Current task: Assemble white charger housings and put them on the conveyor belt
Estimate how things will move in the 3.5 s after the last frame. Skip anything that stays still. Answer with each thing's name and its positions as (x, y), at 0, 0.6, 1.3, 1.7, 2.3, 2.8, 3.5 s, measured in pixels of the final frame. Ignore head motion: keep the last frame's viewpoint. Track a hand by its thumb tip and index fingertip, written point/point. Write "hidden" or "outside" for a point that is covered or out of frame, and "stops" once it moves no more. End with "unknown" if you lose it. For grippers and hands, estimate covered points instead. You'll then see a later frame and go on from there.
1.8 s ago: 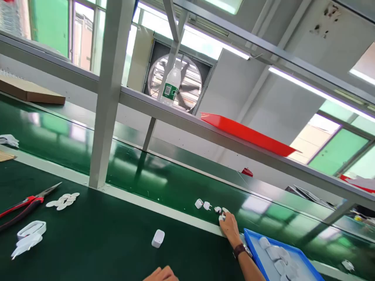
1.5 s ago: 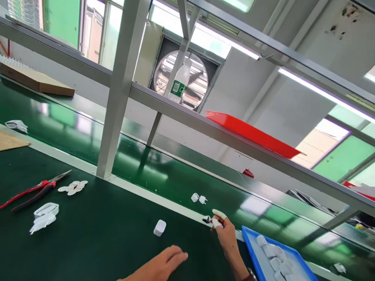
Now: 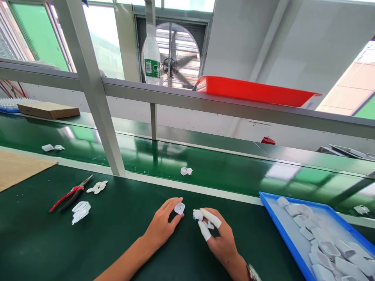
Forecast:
white charger housing: (179, 208) (189, 220) (191, 224) (192, 223) stops
white charger plug with circuit board: (199, 216) (195, 223) (196, 226) (196, 223) (196, 225) (196, 226) (198, 235)
left hand: (179, 213)/(183, 200) (187, 222)/(193, 211) (187, 227)/(196, 216) (190, 225)/(198, 216) (189, 228)/(197, 217) (189, 229)/(196, 218) (192, 230)/(194, 212)
right hand: (204, 223)/(200, 213) (202, 233)/(198, 224) (202, 239)/(193, 225) (200, 234)/(196, 219) (199, 233)/(195, 219) (199, 233)/(195, 218) (197, 224)/(191, 221)

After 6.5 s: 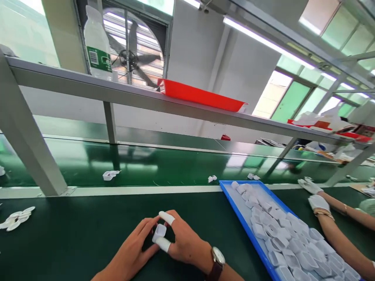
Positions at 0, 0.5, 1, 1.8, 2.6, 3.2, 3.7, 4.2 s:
white charger housing: (159, 232) (145, 219) (146, 217) (147, 213) (149, 220) (153, 226) stops
white charger plug with circuit board: (212, 179) (200, 178) (151, 217) (160, 219) (168, 218) (163, 221) (163, 221) (168, 220)
left hand: (156, 240)/(161, 218) (146, 226)/(149, 212) (155, 226)/(154, 209) (155, 230)/(155, 218) (149, 223)/(152, 211) (150, 231)/(156, 220) (152, 231)/(158, 220) (154, 233)/(159, 221)
right hand: (163, 235)/(159, 211) (200, 181)/(199, 178) (162, 222)/(161, 211) (163, 228)/(163, 211) (170, 226)/(164, 217) (171, 237)/(161, 226) (171, 236)/(162, 224) (166, 237)/(157, 223)

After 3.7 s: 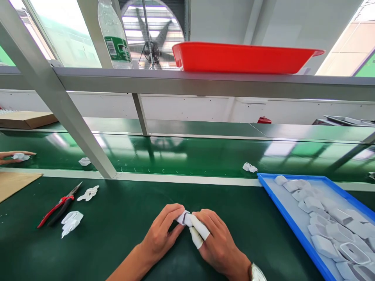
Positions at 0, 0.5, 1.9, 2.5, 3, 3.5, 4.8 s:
white charger housing: (183, 218) (182, 220) (183, 221) (185, 219) (181, 209) (167, 165) (139, 167)
white charger plug with circuit board: (189, 220) (194, 223) (193, 221) (197, 219) (194, 217) (173, 163) (145, 163)
left hand: (181, 221)/(186, 212) (184, 223)/(187, 213) (184, 224)/(188, 216) (184, 223)/(188, 215) (180, 215)/(181, 205) (170, 164)/(168, 164) (190, 234)/(198, 230)
right hand: (201, 230)/(190, 218) (195, 230)/(184, 216) (194, 231)/(185, 217) (195, 230)/(185, 219) (197, 224)/(194, 206) (189, 224)/(183, 215) (289, 193)/(291, 187)

